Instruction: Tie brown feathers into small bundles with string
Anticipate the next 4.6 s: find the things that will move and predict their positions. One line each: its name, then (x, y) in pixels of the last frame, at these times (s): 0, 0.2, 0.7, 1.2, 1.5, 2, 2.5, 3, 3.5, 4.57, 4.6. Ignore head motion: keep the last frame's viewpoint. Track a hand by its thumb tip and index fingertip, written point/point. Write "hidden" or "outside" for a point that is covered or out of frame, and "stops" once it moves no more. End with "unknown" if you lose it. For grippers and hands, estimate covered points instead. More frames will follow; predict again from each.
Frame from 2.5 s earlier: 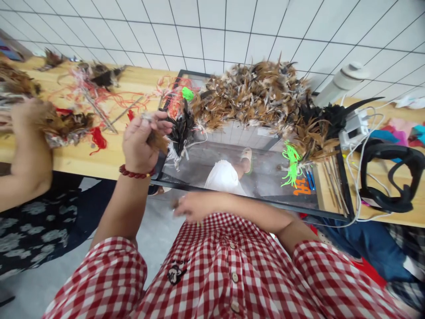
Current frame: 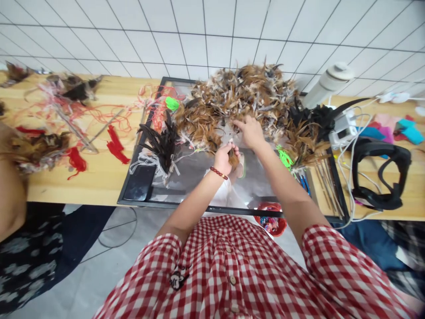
small brown feather bundle: (233, 158) (234, 150) (233, 149) (239, 150) (238, 152) (238, 153) (241, 159) (241, 160) (249, 150) (206, 148) (209, 141)
left hand: (233, 142)/(233, 147) (232, 134)/(233, 139) (234, 135)/(232, 141) (240, 138)/(239, 144) (240, 142)/(241, 146) (240, 141)/(239, 148) (250, 147)/(244, 153) (251, 150)/(246, 156) (240, 150)/(242, 152) (204, 129)/(207, 119) (203, 128)/(207, 119)
right hand: (242, 128)/(235, 124) (250, 142)/(242, 139) (251, 149)/(245, 148) (242, 143)/(242, 147) (240, 144)/(241, 151) (235, 146)/(241, 152) (243, 146)/(242, 146) (254, 138)/(253, 143) (256, 134)/(257, 139) (218, 137)/(218, 140) (222, 134)/(221, 136)

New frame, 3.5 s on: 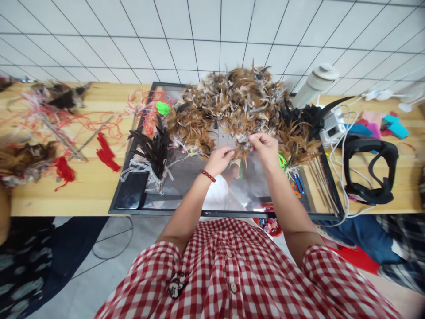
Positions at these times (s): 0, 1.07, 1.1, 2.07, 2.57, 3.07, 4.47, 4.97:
small brown feather bundle: (242, 152) (199, 151) (201, 145) (222, 159) (260, 175) (177, 181) (193, 229) (223, 157)
left hand: (233, 152)/(235, 154) (196, 132)/(199, 122) (196, 132)/(199, 122) (191, 150)/(194, 144) (177, 157)/(179, 149) (153, 147)/(153, 141) (200, 154)/(201, 144) (224, 150)/(226, 147)
right hand: (247, 136)/(249, 141) (210, 140)/(211, 142) (214, 137)/(214, 139) (216, 171)/(214, 176) (259, 182)/(256, 181) (175, 201)/(174, 203) (213, 202)/(212, 204) (224, 153)/(224, 155)

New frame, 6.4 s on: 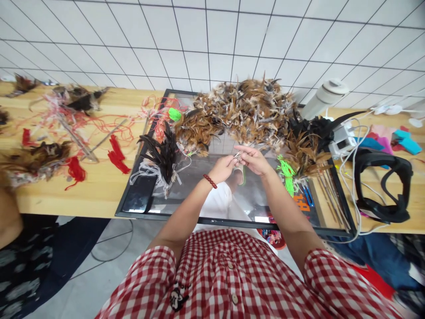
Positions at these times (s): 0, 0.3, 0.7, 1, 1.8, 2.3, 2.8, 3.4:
small brown feather bundle: (237, 163) (238, 166) (234, 168) (232, 166) (231, 165) (234, 165) (233, 168) (236, 173)
right hand: (240, 157)/(233, 150) (241, 156)/(240, 158) (234, 155)/(235, 157) (239, 149)/(235, 149) (260, 140)/(258, 146) (236, 152)/(238, 155) (238, 153)/(234, 149) (235, 155)/(235, 157)

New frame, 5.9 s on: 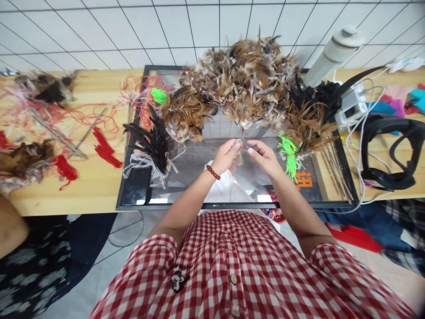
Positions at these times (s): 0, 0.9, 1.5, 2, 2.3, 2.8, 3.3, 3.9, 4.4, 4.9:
small brown feather bundle: (236, 158) (236, 157) (232, 155) (230, 157) (232, 158) (233, 158) (235, 160) (251, 140) (235, 154) (232, 157)
blue thread snips: (248, 145) (247, 148) (303, 152) (313, 166) (318, 173) stops
left hand: (244, 140)/(242, 148) (246, 144)/(242, 151) (239, 135)/(236, 145) (238, 136)/(236, 144) (240, 137)/(238, 145) (243, 140)/(239, 147) (245, 145)/(239, 153) (247, 145)/(241, 154) (240, 139)/(240, 139) (239, 135)/(236, 147)
right hand: (247, 149)/(243, 145) (249, 150)/(245, 149) (294, 154)/(297, 146) (309, 165)/(313, 159) (251, 154)/(252, 147) (244, 145)/(244, 147) (240, 148)/(239, 139) (259, 128)/(262, 132) (235, 139)/(237, 141) (237, 137)/(233, 134)

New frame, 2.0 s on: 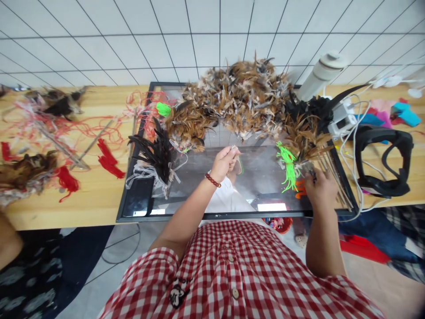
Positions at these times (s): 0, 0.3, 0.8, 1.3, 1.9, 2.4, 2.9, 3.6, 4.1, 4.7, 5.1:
small brown feather bundle: (232, 166) (234, 167) (235, 167) (237, 169) (252, 150) (236, 163) (234, 167) (242, 161) (228, 159) (226, 161) (232, 162)
left hand: (240, 146)/(237, 154) (242, 147)/(239, 155) (245, 150)/(241, 157) (246, 155)/(240, 162) (248, 155)/(243, 163) (242, 149)/(242, 149) (241, 145)/(238, 156) (230, 141)/(235, 140) (228, 140)/(228, 148) (220, 137)/(222, 146) (231, 144)/(232, 148)
right hand: (308, 173)/(312, 167) (253, 163)/(253, 156) (245, 154)/(245, 157) (241, 157)/(240, 149) (260, 138)/(262, 142) (236, 149)/(238, 151) (239, 148)/(235, 145) (254, 141)/(254, 145) (236, 145)/(236, 149) (229, 150)/(230, 153) (232, 148)/(232, 153)

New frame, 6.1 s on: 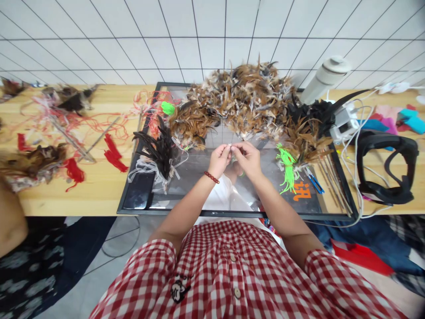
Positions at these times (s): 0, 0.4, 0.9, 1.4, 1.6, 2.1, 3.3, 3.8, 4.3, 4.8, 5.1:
small brown feather bundle: (232, 160) (233, 157) (232, 159) (233, 162) (234, 164) (247, 143) (234, 164) (234, 167) (234, 170) (235, 163) (236, 162)
left hand: (233, 143)/(230, 153) (236, 144)/(234, 154) (235, 144)/(233, 153) (241, 149)/(235, 158) (242, 152)/(236, 161) (220, 138)/(219, 145) (234, 148)/(238, 148) (240, 156)/(233, 163) (226, 145)/(229, 150) (234, 154)/(236, 159) (235, 153)/(236, 158)
right hand: (232, 148)/(230, 150) (238, 150)/(230, 142) (235, 148)/(233, 140) (234, 155)/(232, 144) (235, 156)/(237, 154) (258, 136)/(259, 140) (242, 153)/(243, 154) (233, 154)/(234, 156) (238, 181)/(240, 180) (238, 156)/(234, 157) (238, 153)/(240, 153)

